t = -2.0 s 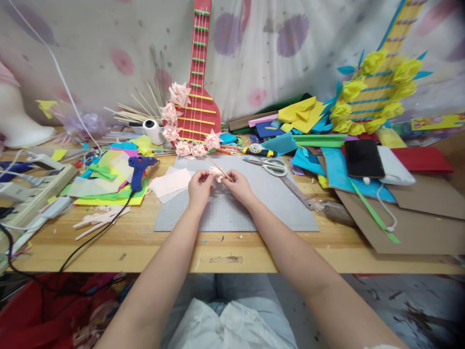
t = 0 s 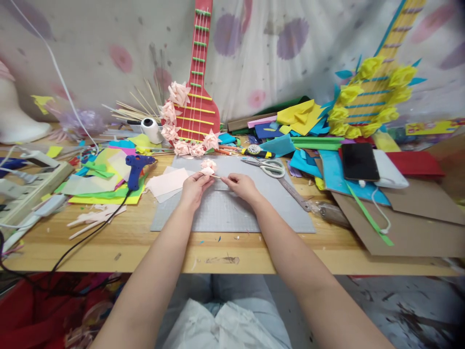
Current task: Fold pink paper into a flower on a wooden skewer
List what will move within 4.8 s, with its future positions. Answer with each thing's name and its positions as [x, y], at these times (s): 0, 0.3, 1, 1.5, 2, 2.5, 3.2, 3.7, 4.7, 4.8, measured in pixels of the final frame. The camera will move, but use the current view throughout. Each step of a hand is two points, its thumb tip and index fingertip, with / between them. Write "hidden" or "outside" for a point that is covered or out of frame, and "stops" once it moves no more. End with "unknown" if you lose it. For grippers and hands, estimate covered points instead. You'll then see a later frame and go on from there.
left hand: [210, 176]/[211, 172] [207, 176]/[207, 174] [204, 171]/[202, 173] [202, 169]/[199, 173] [197, 171]/[200, 170] [197, 171]/[199, 170] [197, 168]/[197, 170] [199, 168]/[198, 170] [203, 170]/[192, 173] [202, 171]/[190, 174]
right hand: [222, 178]/[229, 187] [219, 180]/[227, 191] [218, 181]/[222, 189] [215, 183]/[221, 186] [219, 182]/[223, 182] [220, 176]/[223, 179] [217, 180]/[217, 187] stops

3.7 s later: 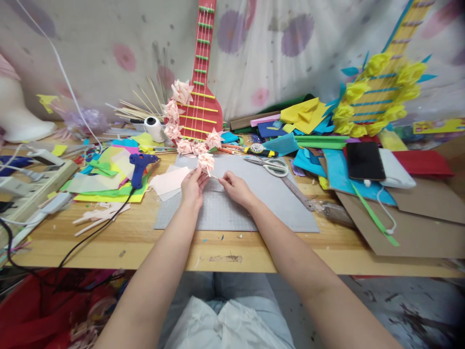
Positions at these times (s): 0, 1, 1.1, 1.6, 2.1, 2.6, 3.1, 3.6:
left hand: [202, 167]/[201, 169] [206, 169]/[195, 172] [205, 170]/[193, 173] [205, 170]/[191, 174] [202, 170]/[197, 171] [200, 172]/[189, 172] stops

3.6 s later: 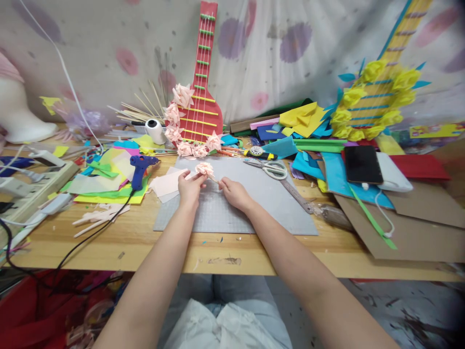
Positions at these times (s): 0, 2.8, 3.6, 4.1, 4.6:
pink paper flower: [205, 170] [227, 179] [226, 178] [223, 177] [222, 177]
wooden skewer: [216, 181] [236, 170] stops
left hand: [208, 175]/[191, 170] [228, 185]/[225, 176] [222, 183]/[224, 176] [218, 182]/[223, 176] [217, 180]/[219, 177]
right hand: [219, 183]/[219, 189] [230, 169]/[234, 175] [230, 169]/[234, 174] [229, 169]/[232, 174] [229, 171]/[237, 170]

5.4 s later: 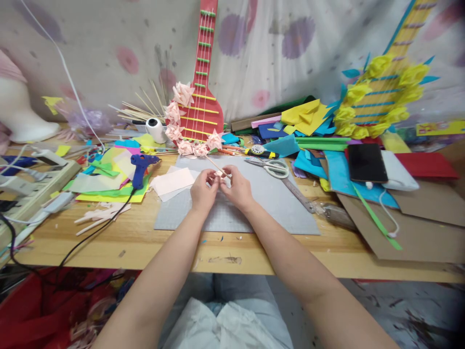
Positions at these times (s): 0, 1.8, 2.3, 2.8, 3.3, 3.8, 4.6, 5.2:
pink paper flower: [220, 176] [225, 173] [228, 173] [228, 174] [227, 173] [222, 171] [213, 166] [215, 164]
wooden skewer: [219, 169] [231, 174] [237, 168] [237, 164] [235, 166] [237, 166] [220, 178] [218, 181]
left hand: [217, 178]/[216, 173] [221, 175]/[211, 174] [222, 178]/[218, 173] [226, 180]/[221, 173] [223, 179]/[219, 173] [216, 176]/[214, 169] [212, 177]/[206, 165] [212, 176]/[205, 167]
right hand: [222, 181]/[222, 169] [229, 168]/[228, 166] [228, 172]/[233, 166] [228, 172]/[232, 166] [226, 173]/[231, 166] [233, 167]/[236, 164] [224, 181]/[223, 182] [222, 183]/[224, 190]

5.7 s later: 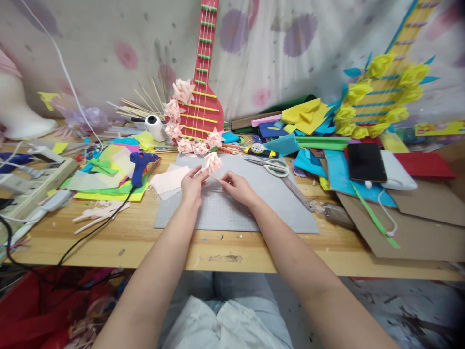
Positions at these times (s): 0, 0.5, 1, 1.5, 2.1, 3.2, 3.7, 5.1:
wooden skewer: [217, 179] [217, 178] [218, 177] [218, 178] [217, 180] [217, 180] [223, 181] [227, 182]
left hand: [208, 171]/[202, 166] [207, 169]/[204, 166] [210, 174]/[202, 166] [208, 175]/[196, 169] [207, 174]/[194, 171] [205, 173]/[194, 172] [205, 173]/[195, 172] [211, 173]/[204, 170]
right hand: [220, 182]/[222, 185] [220, 179]/[221, 188] [220, 180]/[221, 184] [219, 182]/[220, 182] [218, 180]/[219, 183] [217, 182]/[218, 182] [227, 173]/[228, 173] [227, 175]/[224, 170]

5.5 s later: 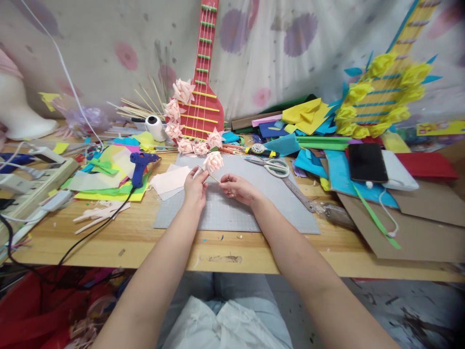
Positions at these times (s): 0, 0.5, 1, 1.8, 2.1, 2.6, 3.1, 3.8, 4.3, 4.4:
pink paper flower: [214, 162] [210, 167] [210, 166] [209, 167] [210, 167] [209, 169] [210, 167] [209, 169] stops
left hand: [208, 172]/[199, 167] [207, 170]/[198, 171] [204, 169]/[196, 170] [203, 170]/[191, 172] [203, 169]/[196, 171] [201, 169]/[190, 171] [208, 172]/[194, 171] [206, 170]/[189, 169] stops
right hand: [220, 186]/[223, 181] [216, 183]/[218, 189] [216, 183]/[221, 187] [215, 183]/[219, 186] [215, 182]/[221, 186] [216, 184]/[221, 188] [217, 181]/[222, 186] [217, 182]/[221, 187] [216, 184]/[221, 192] [216, 184]/[220, 193]

